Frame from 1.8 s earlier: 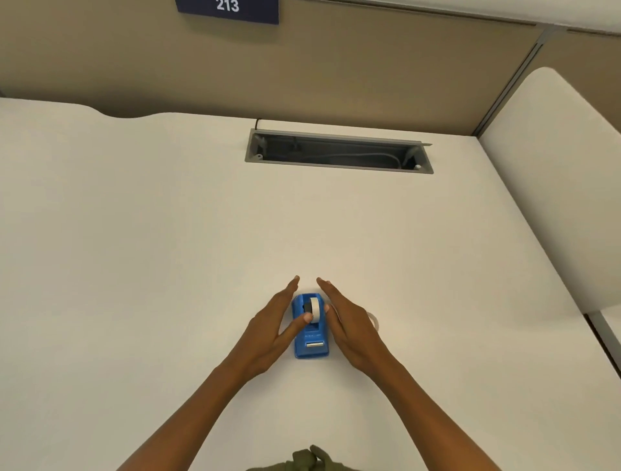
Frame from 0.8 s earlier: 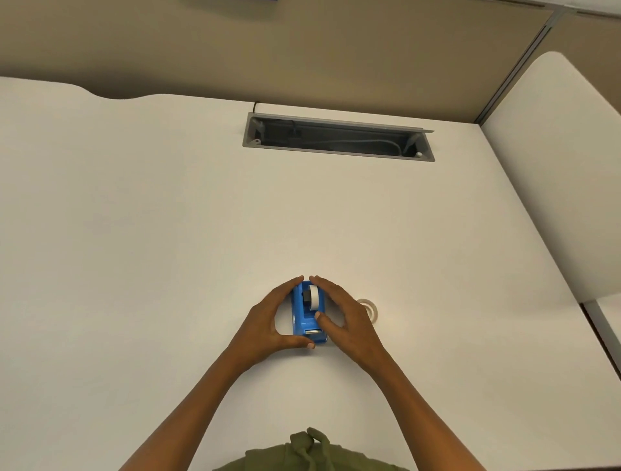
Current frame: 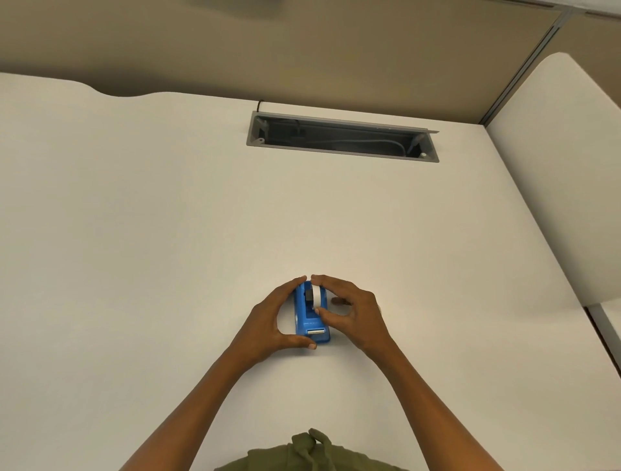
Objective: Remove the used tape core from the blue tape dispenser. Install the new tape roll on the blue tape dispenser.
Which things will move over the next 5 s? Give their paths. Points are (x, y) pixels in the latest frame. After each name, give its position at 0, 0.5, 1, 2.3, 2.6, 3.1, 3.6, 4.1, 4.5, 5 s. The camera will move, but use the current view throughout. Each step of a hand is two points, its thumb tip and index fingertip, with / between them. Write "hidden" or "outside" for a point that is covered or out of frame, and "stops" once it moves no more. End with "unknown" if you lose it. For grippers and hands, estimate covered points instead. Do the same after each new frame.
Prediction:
white empty tape core: (316, 296) (317, 298) (318, 297) (322, 275) (322, 276) (324, 276) (324, 276) (333, 251) (328, 241) (309, 240)
black dispenser spindle: (310, 295) (310, 296) (310, 295) (315, 276) (315, 277) (316, 278) (316, 279) (313, 277) (309, 280) (302, 280)
left hand: (321, 342)/(307, 276) (321, 343)/(306, 278) (321, 343)/(306, 279) (315, 283)/(315, 265) (315, 281)/(315, 265) (316, 283)/(316, 265) (310, 282)/(315, 269) (306, 282)/(308, 269) (303, 284)/(305, 270) (295, 283)/(297, 270)
right hand: (317, 309)/(314, 277) (317, 310)/(314, 279) (314, 310)/(311, 280) (323, 277)/(319, 264) (321, 283)/(321, 262) (323, 285)/(322, 263) (324, 290)/(322, 261) (333, 268)/(338, 241) (323, 252)/(329, 231) (305, 252)/(314, 229)

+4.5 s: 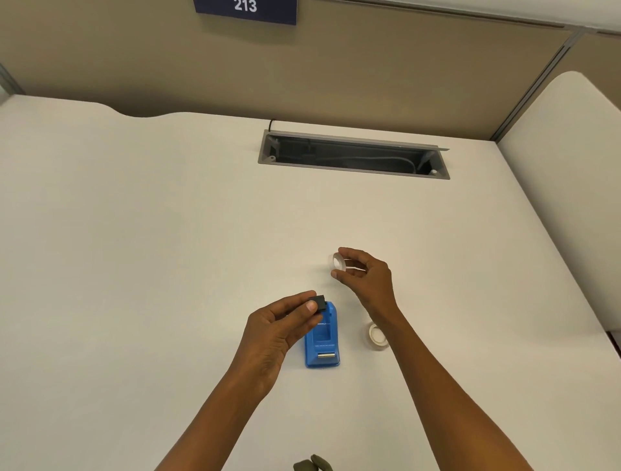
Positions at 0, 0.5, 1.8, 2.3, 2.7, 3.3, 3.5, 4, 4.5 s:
white empty tape core: (339, 263) (319, 260) stops
black dispenser spindle: (319, 303) (312, 302) (319, 307) (333, 316) (333, 316) (332, 316) (330, 320) (326, 317) (320, 313)
new clear tape roll: (377, 336) (377, 336) (373, 329) (347, 315) (343, 318) (339, 320) (338, 324) (335, 320) (326, 313)
left hand: (313, 307)/(315, 291) (305, 306)/(307, 292) (315, 312)/(315, 295) (330, 322)/(326, 297) (331, 326)/(328, 303) (333, 322)/(331, 304) (330, 330)/(331, 310) (327, 329)/(323, 303) (334, 372)/(314, 297)
right hand: (332, 272)/(339, 250) (315, 270)/(324, 247) (370, 341)/(365, 312) (346, 332)/(344, 294) (343, 332)/(340, 293) (340, 335)/(336, 295) (338, 339)/(335, 300) (333, 332)/(332, 296) (322, 321)/(324, 289)

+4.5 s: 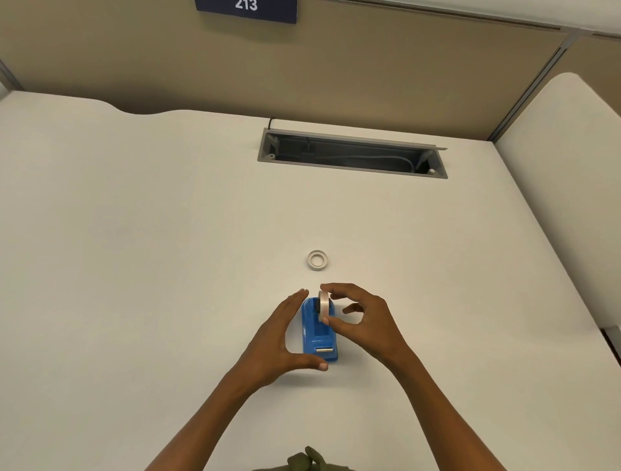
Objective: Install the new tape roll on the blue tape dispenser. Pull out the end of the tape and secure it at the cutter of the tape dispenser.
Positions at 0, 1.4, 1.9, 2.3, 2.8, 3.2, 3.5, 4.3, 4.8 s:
left hand: (332, 365)/(312, 291) (324, 329)/(318, 292) (323, 323)/(319, 293) stops
right hand: (321, 316)/(323, 284) (323, 313)/(323, 300) (338, 315)/(323, 308) (337, 315)/(320, 299) (332, 305)/(320, 292) (336, 318)/(322, 303) (330, 316)/(321, 297) (322, 307)/(321, 296) (321, 297)/(321, 296)

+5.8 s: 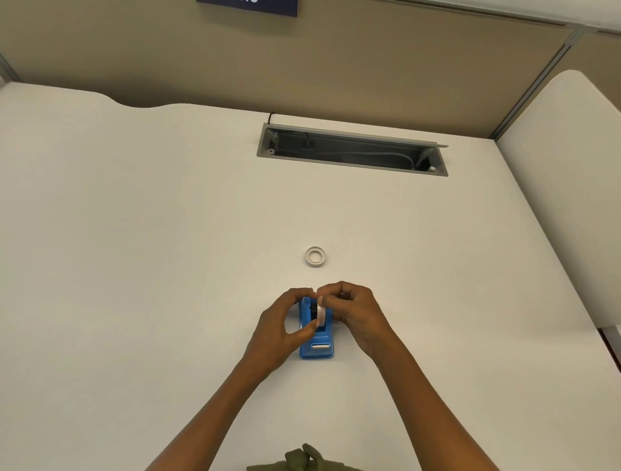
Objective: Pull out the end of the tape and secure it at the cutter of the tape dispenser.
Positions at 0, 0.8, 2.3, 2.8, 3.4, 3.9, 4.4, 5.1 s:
right hand: (319, 299)/(317, 295) (334, 307)/(322, 299) (327, 295)/(321, 293) (321, 309)/(319, 296) (319, 294)/(318, 293) (323, 316)/(319, 299) (320, 303)/(319, 295) (317, 290)/(320, 288)

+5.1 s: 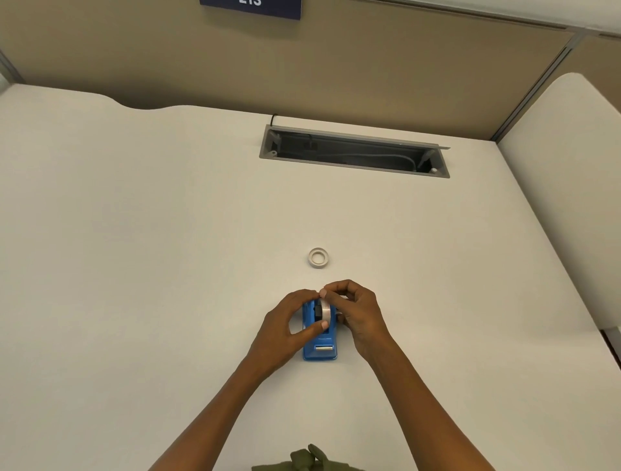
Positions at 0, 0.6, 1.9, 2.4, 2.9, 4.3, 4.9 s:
right hand: (321, 291)/(323, 289) (334, 306)/(321, 296) (327, 312)/(323, 296) (327, 296)/(323, 295) (322, 304)/(322, 297) (321, 296)/(322, 296) (323, 312)/(321, 298)

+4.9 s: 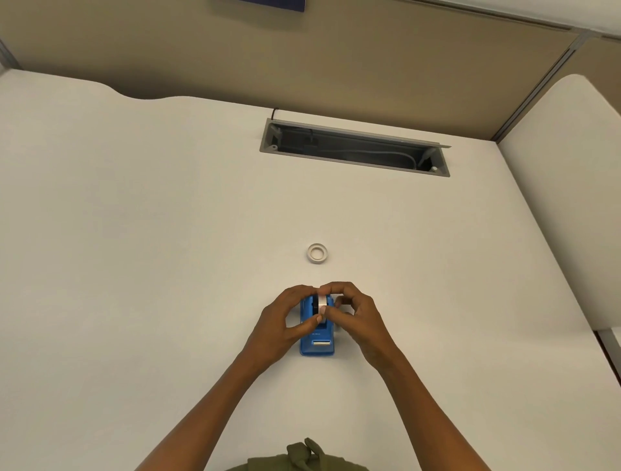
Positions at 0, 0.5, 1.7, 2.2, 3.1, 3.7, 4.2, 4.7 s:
right hand: (322, 308)/(320, 294) (320, 290)/(319, 290) (320, 293)/(319, 291) (322, 308)/(321, 292) (318, 295)/(319, 293) (320, 307)/(321, 291) (318, 303)/(319, 291) (322, 292)/(320, 289)

